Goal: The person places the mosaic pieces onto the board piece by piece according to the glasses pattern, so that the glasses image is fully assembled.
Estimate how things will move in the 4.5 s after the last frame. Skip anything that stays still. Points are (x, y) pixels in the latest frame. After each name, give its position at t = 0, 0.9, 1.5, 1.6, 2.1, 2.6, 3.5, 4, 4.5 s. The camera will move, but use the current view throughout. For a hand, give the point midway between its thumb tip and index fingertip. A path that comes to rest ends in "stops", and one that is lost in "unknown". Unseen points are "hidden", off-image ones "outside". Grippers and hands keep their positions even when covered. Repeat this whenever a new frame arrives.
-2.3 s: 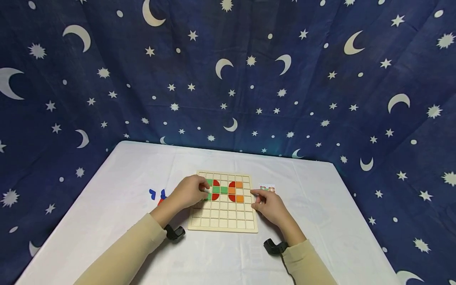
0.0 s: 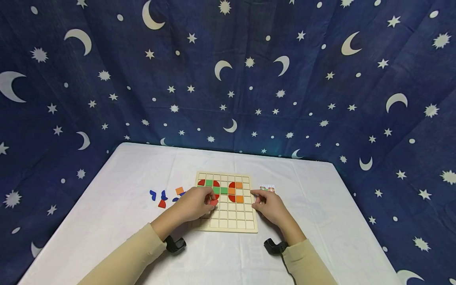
red quarter-circle mosaic piece: (214, 203) (244, 198) stops
left hand: (215, 206) (245, 200) (248, 201) (248, 201) (241, 200) (222, 196) (181, 194) stops

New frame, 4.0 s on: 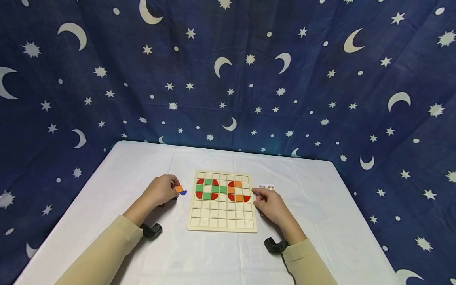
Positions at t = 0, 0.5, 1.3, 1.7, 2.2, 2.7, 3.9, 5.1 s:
orange square mosaic piece: (179, 189) (182, 187) (216, 190) (237, 193) (246, 191) stops
left hand: (179, 193) (181, 190) (215, 193) (238, 196) (246, 193) (244, 193) (183, 204) (159, 208)

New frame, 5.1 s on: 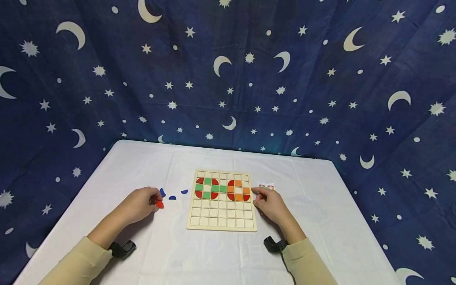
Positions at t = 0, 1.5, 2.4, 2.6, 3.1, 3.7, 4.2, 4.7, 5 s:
red quarter-circle mosaic piece: (160, 204) (216, 193) (242, 184) stops
left hand: (159, 208) (216, 196) (243, 185) (245, 185) (246, 185) (244, 185) (233, 184) (204, 184) (189, 188)

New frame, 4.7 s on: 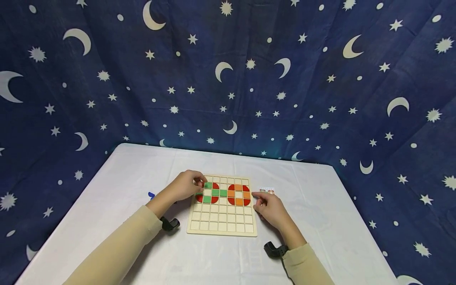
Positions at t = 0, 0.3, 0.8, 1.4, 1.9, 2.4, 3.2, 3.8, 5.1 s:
blue semicircle mosaic piece: (173, 201) (173, 201) (173, 201) (173, 201) (175, 201) (178, 205) (183, 205) (197, 205) (200, 207)
left hand: (205, 187) (189, 191) (170, 199) (171, 206) (176, 206) (177, 207) (185, 208) (199, 209) (199, 193)

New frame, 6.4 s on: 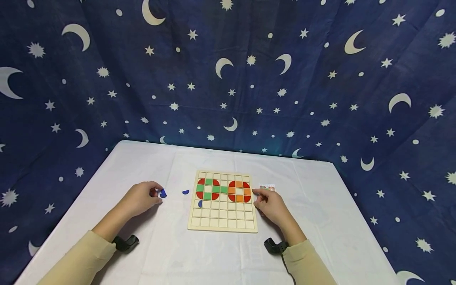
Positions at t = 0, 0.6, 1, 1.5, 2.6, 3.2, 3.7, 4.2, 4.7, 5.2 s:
blue semicircle mosaic piece: (162, 191) (167, 192) (172, 191) (191, 207) (199, 212) stops
blue semicircle mosaic piece: (163, 195) (163, 195) (163, 195) (163, 195) (163, 195) (163, 195) (163, 195) (164, 198) (164, 200) (190, 210)
left hand: (162, 196) (169, 196) (174, 195) (192, 211) (197, 214) (170, 203) (164, 199) (165, 202) (165, 204) (190, 214)

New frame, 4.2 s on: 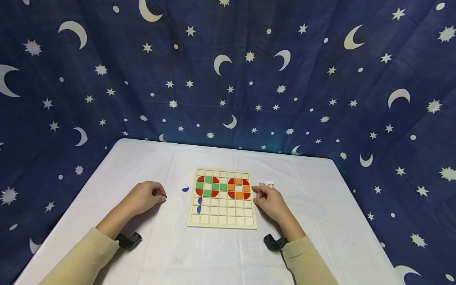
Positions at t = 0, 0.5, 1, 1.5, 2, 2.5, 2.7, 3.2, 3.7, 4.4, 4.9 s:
blue semicircle mosaic piece: (163, 196) (163, 198) (189, 208) (203, 217) stops
blue semicircle mosaic piece: (153, 194) (153, 194) (153, 194) (153, 194) (153, 194) (153, 194) (153, 194) (153, 194) (153, 194) (155, 199) (160, 201)
left hand: (164, 200) (164, 202) (189, 212) (203, 220) (205, 221) (199, 220) (191, 218) (161, 207) (152, 198) (156, 202) (162, 204)

